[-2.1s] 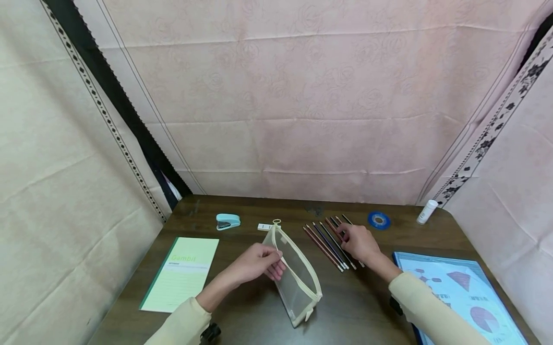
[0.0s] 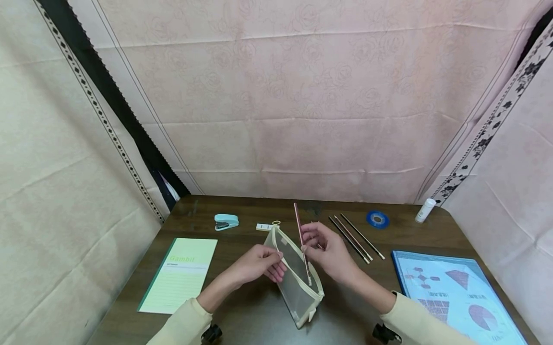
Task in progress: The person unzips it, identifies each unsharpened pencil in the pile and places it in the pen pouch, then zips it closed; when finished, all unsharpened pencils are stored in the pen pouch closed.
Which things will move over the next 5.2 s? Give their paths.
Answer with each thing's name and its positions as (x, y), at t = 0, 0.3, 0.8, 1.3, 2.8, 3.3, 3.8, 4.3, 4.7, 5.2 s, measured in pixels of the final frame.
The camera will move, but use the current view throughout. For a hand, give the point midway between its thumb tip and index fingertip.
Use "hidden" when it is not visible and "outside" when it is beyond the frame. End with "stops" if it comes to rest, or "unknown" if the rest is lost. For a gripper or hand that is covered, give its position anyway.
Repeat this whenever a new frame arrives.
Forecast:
red unsharpened pencil: (302, 243) (300, 251) (295, 262) (295, 264) hidden hidden hidden hidden hidden hidden
right hand: (299, 239) (296, 248) (292, 261) (292, 263) (324, 234) (338, 226) (342, 230) (342, 236) stops

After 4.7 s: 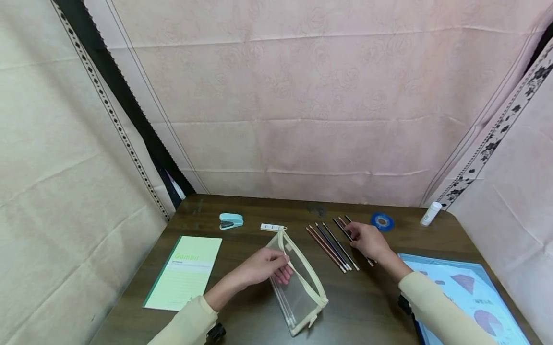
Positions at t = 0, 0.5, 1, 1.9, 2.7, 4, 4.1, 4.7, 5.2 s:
dark blue unsharpened pencil: (353, 241) (353, 242) (352, 242) (345, 235) (333, 227) (308, 245) (308, 248) (302, 262) (299, 263)
right hand: (346, 236) (346, 237) (346, 237) (340, 229) (329, 220) (307, 239) (306, 241) (300, 257) (299, 261)

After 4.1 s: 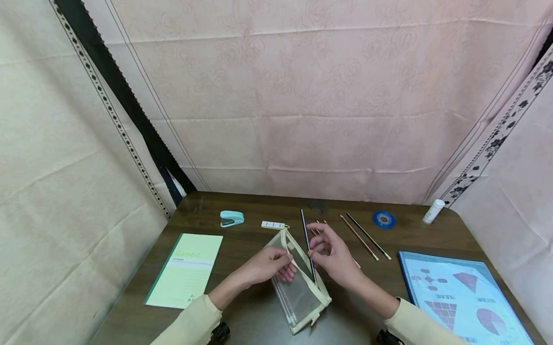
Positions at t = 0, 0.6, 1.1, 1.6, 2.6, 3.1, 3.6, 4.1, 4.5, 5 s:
dark blue unsharpened pencil: (308, 247) (303, 261) (300, 262) hidden hidden hidden hidden hidden hidden hidden
right hand: (307, 240) (301, 255) (300, 260) (301, 259) (330, 243) (348, 231) (361, 226) (365, 224) (363, 228) (362, 229)

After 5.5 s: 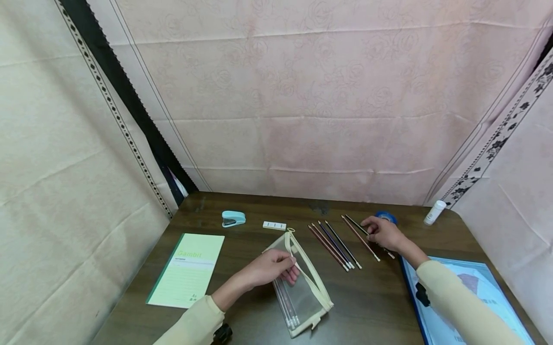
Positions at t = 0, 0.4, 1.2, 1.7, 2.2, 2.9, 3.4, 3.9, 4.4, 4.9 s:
dark green unsharpened pencil: (370, 237) (370, 237) (370, 237) (370, 238) (370, 238) (372, 227) (360, 227) (346, 230) (327, 249) (312, 260)
right hand: (363, 231) (363, 232) (363, 232) (363, 231) (363, 232) (368, 221) (356, 221) (345, 223) (324, 240) (310, 256)

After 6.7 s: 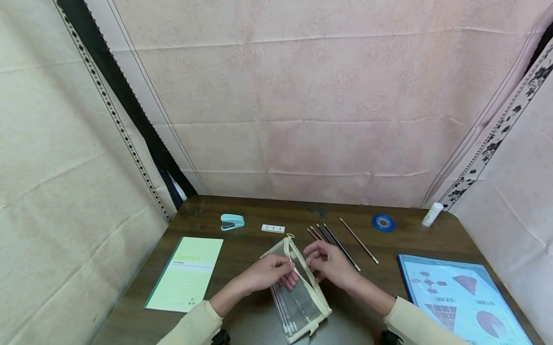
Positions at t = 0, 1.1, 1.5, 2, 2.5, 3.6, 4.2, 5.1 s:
cream mesh zipper pen pouch: (296, 289) (296, 289) (296, 290) (297, 291) (297, 291) (293, 295) (307, 297) (303, 288)
left hand: (294, 272) (294, 272) (295, 273) (295, 275) (281, 244) (284, 244) (289, 244) (281, 235)
right hand: (304, 257) (290, 233) (290, 233) (293, 232) (295, 232) (290, 237) (298, 241) (301, 248)

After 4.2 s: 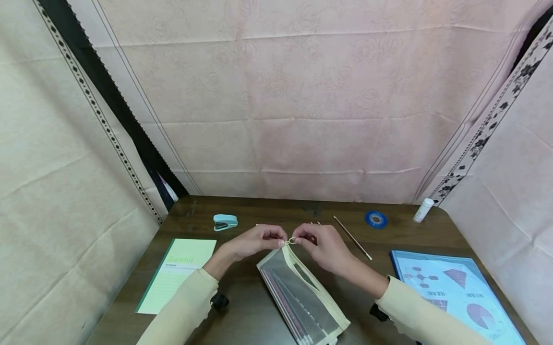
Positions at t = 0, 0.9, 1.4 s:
cream mesh zipper pen pouch: (302, 296) (298, 288) (299, 282)
left hand: (283, 243) (276, 234) (269, 234)
right hand: (292, 240) (296, 248) (304, 260)

